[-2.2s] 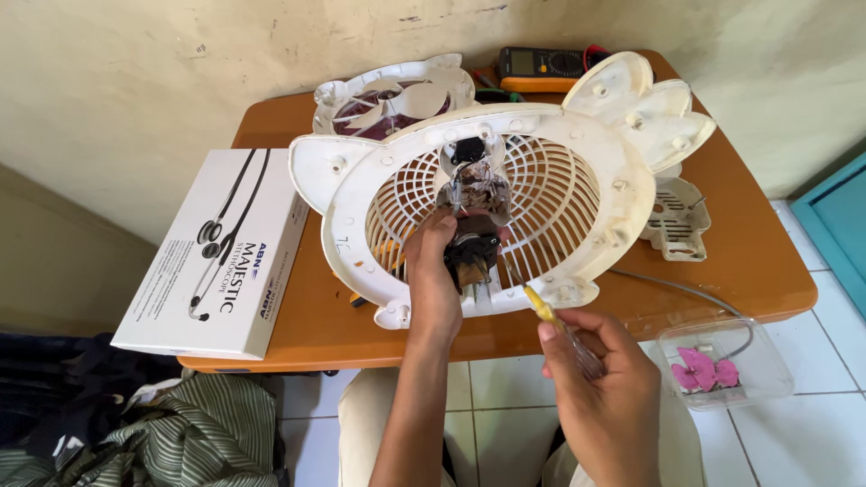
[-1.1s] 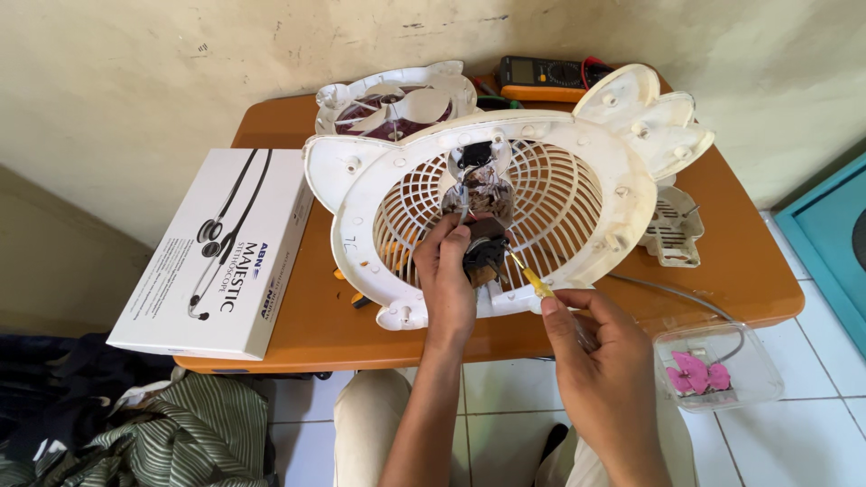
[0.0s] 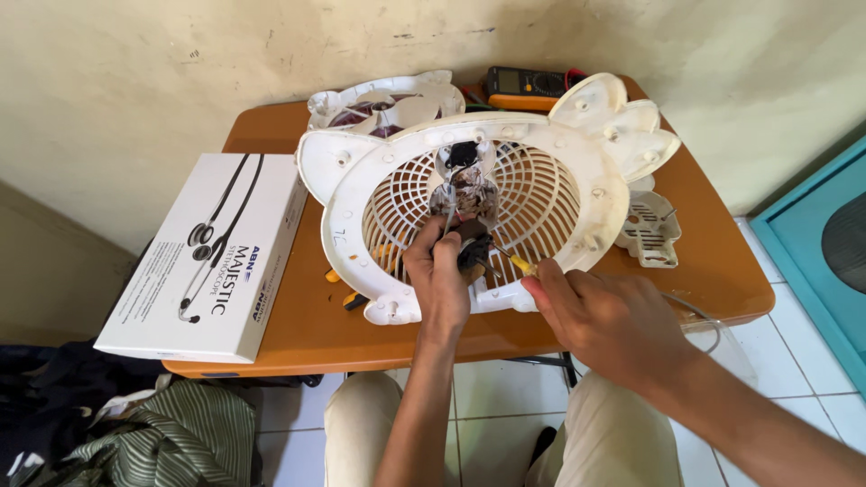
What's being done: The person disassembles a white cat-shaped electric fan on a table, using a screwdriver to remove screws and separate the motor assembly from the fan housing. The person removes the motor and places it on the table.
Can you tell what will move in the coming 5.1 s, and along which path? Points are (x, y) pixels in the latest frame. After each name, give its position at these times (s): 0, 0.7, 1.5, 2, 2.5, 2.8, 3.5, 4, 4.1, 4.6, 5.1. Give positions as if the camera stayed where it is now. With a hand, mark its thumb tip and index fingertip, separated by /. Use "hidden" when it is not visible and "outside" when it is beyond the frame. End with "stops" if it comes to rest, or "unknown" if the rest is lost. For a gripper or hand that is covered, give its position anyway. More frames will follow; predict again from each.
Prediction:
white cat-shaped fan housing: (475, 212) (477, 204) (475, 203) (478, 196) (477, 196) (480, 196) (481, 195) (483, 191) (480, 193) (464, 193) (460, 199)
dark metal fan motor: (470, 250) (472, 240) (469, 240) (470, 237) (470, 237) (471, 236) (473, 237) (471, 233) (470, 235) (461, 233) (460, 238)
yellow-collared screwdriver: (526, 268) (539, 262) (525, 252) (535, 253) (530, 250) (526, 249) (529, 251) (535, 254) (524, 249) (526, 263) (501, 241)
left hand: (453, 236)/(474, 221) (455, 230)/(473, 218) (453, 228)/(473, 216) (451, 226)/(469, 213) (452, 228)/(468, 213) (451, 227)/(467, 209) (454, 228)/(470, 214) (452, 227)/(467, 214) (452, 229)/(465, 213) (442, 230)/(454, 214) (442, 234)/(457, 221)
right hand: (532, 293)/(553, 273) (549, 246)/(529, 279) (523, 266)/(545, 264) (550, 244)/(542, 257) (529, 275)/(574, 274) (528, 258)/(547, 275) (537, 274)/(540, 245) (538, 241)/(532, 281) (519, 240)/(527, 279) (521, 253)/(507, 274) (536, 278)/(528, 246)

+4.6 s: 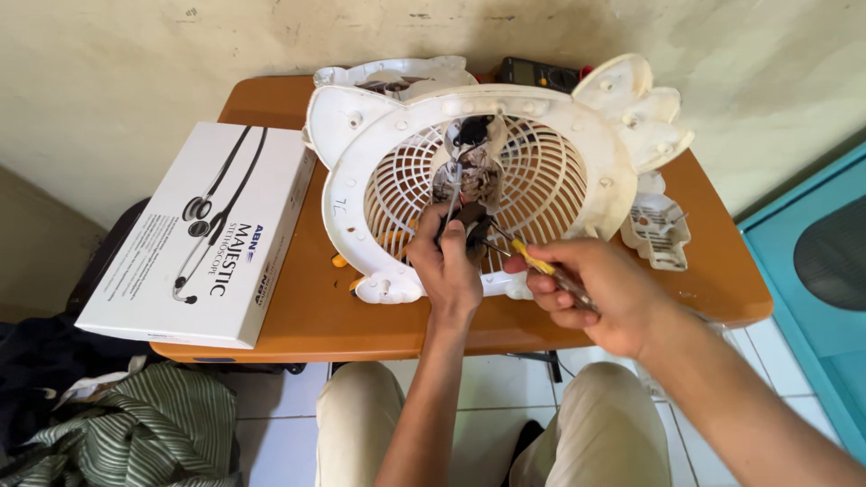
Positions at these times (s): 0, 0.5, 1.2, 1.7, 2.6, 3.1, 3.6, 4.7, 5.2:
dark metal fan motor: (472, 229) (470, 233) (470, 235) (473, 232) (473, 241) (475, 240) (473, 245) stops
yellow-collared screwdriver: (537, 262) (512, 239) (522, 251) (536, 259) (720, 230) (731, 248) (786, 353) (799, 386) (822, 386)
small white vented motor cover: (658, 227) (658, 227) (658, 227) (658, 227) (658, 227) (693, 248) (726, 338) (720, 358) (735, 357)
right hand: (532, 252)/(516, 272) (545, 278)/(539, 246) (532, 260)/(524, 287) (532, 253)/(516, 263) (642, 243)/(700, 229) (668, 276)/(717, 260) (695, 366)/(770, 355) (696, 384)/(772, 370) (718, 382)/(788, 363)

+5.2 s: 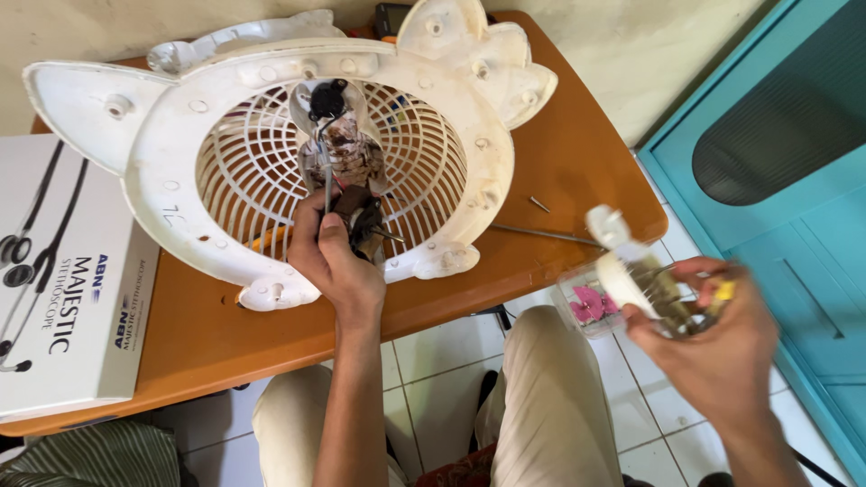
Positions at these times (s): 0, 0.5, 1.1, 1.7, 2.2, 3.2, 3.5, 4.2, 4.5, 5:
dark metal fan motor: (359, 221) (355, 219) (358, 217) (371, 208) (370, 205) (371, 219) stops
yellow-collared screwdriver: (723, 294) (591, 169) (638, 256) (639, 174) (688, 221) (612, 358) (548, 377) (570, 376) (571, 381) (565, 389)
small white vented motor cover: (644, 281) (570, 165) (582, 165) (578, 168) (601, 192) (484, 324) (441, 379) (454, 402) (454, 407) (452, 414)
left hand: (330, 214)/(342, 190) (326, 213)/(340, 189) (333, 204)/(343, 180) (369, 188)/(353, 174) (395, 181)/(362, 174) (358, 326)/(347, 288) (439, 383)/(419, 341) (454, 389)/(441, 365) (453, 395)/(435, 367) (452, 401)/(433, 369)
right hand: (631, 310)/(691, 277) (564, 197)/(592, 177) (607, 280)/(611, 270) (583, 211)/(634, 200) (614, 232)/(671, 239) (537, 379)/(596, 382) (495, 416)/(539, 399) (505, 396)/(553, 400) (507, 401)/(554, 404) (501, 405)/(551, 409)

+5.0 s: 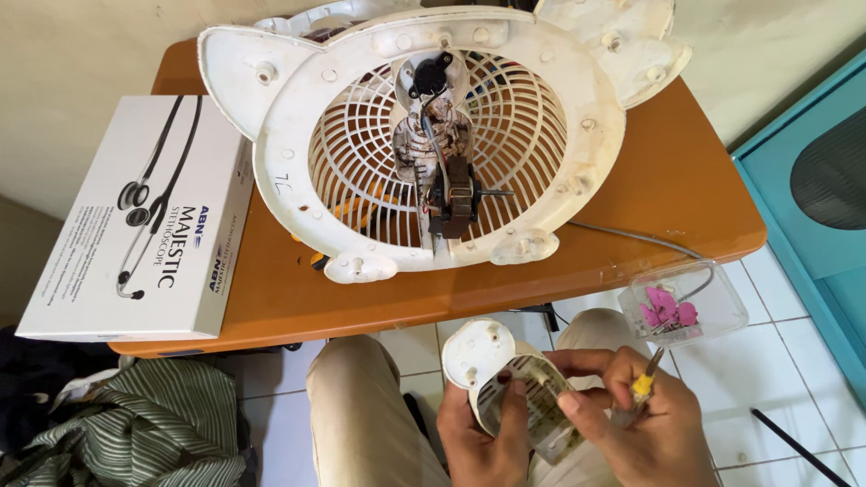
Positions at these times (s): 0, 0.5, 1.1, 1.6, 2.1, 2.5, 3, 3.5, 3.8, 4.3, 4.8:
dark metal fan motor: (453, 195) (453, 195) (453, 195) (453, 195) (453, 195) (453, 195) (453, 195) (455, 201) (435, 206) (430, 202) (429, 202)
yellow-collared screwdriver: (643, 387) (661, 369) (636, 333) hidden hidden hidden (717, 149) (695, 187) (578, 285) (513, 239) (506, 232)
small white vented motor cover: (522, 395) (546, 392) (597, 364) (712, 337) (800, 323) outside (665, 170) (639, 172) stops
long metal screw: hidden hidden (557, 376) (578, 378) hidden hidden hidden hidden hidden hidden hidden
left hand: (516, 385)/(500, 352) (544, 412)/(518, 342) (554, 396)/(536, 359) (566, 376)/(554, 367) (668, 337)/(671, 329) (657, 325)/(679, 298) (418, 300)/(414, 281) (472, 230)/(427, 187) (433, 235)/(403, 201) (412, 227)/(394, 196) (407, 227)/(389, 194)
right hand: (571, 394)/(625, 405) (586, 383)/(639, 397) (598, 365)/(578, 352) (712, 333)/(649, 339) (831, 339)/(718, 331) outside/(801, 287) (691, 168)/(705, 173) (685, 201)/(688, 214) (575, 307)/(567, 281) (511, 261)/(515, 225) (509, 254)/(514, 224)

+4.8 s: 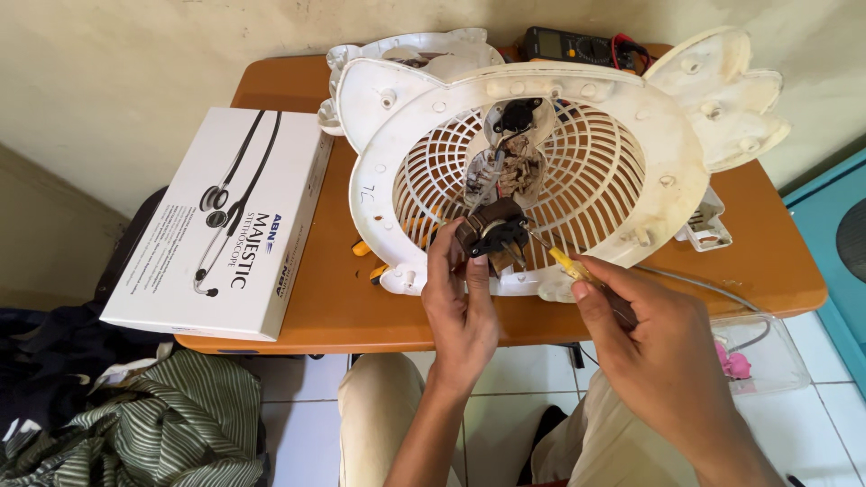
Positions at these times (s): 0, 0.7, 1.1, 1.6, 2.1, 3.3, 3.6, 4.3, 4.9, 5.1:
white cat-shaped fan housing: (524, 177) (514, 173) (509, 175) (510, 185) (504, 182) (498, 174) (493, 178) (521, 174) (511, 189) (512, 191)
dark metal fan motor: (494, 231) (489, 226) (485, 228) (485, 233) (482, 227) (476, 224) (467, 225) (501, 226) (495, 232) (498, 234)
yellow-collared screwdriver: (574, 269) (563, 257) (552, 252) (547, 253) (540, 248) (523, 239) (527, 251) (582, 227) (578, 261) (578, 257)
left hand: (477, 254)/(462, 221) (469, 259)/(460, 225) (466, 260)/(457, 227) (463, 262)/(452, 231) (463, 261)/(449, 228) (457, 261)/(436, 227) (452, 263)/(430, 230) (495, 262)/(464, 227) (498, 269)/(479, 211) (498, 271)/(486, 212)
right hand: (577, 291)/(581, 263) (572, 287)/(574, 252) (560, 252)/(538, 276) (557, 253)/(568, 268) (546, 270)/(553, 246) (557, 284)/(546, 236) (535, 266)/(535, 236) (603, 229)/(610, 230) (608, 264)/(574, 280) (597, 269)/(580, 267)

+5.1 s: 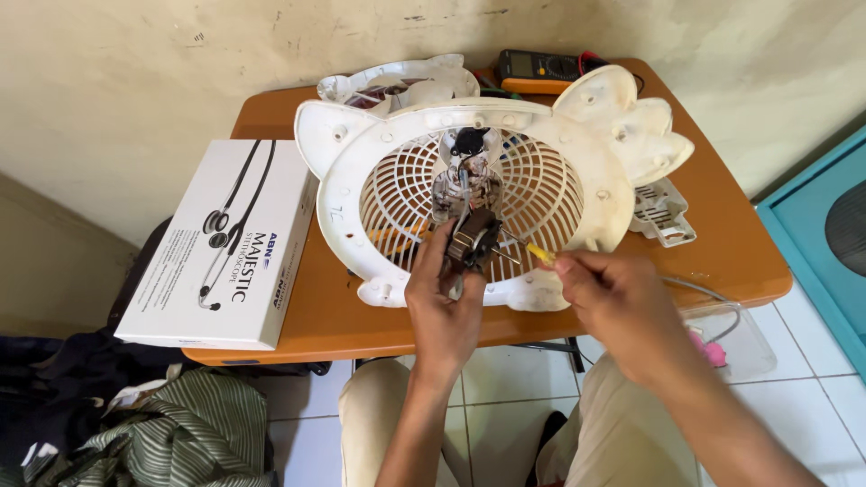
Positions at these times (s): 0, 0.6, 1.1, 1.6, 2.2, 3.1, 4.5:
white cat-shaped fan housing: (474, 199) (479, 194) (476, 192) (488, 183) (483, 185) (469, 188) (475, 193)
dark metal fan motor: (474, 239) (468, 239) (464, 234) (466, 229) (465, 232) stops
yellow-collared screwdriver: (543, 254) (534, 256) (547, 261) (534, 252) (525, 239) (524, 241) (531, 239)
left hand: (470, 272)/(454, 220) (463, 269)/(449, 214) (459, 265)/(445, 212) (459, 262)/(445, 208) (459, 263)/(441, 210) stops
right hand: (558, 264)/(547, 264) (542, 269)/(533, 284) (559, 256)/(553, 276) (538, 241)/(540, 255) (529, 240)/(548, 259) (533, 260)/(541, 229) (547, 254)/(554, 220)

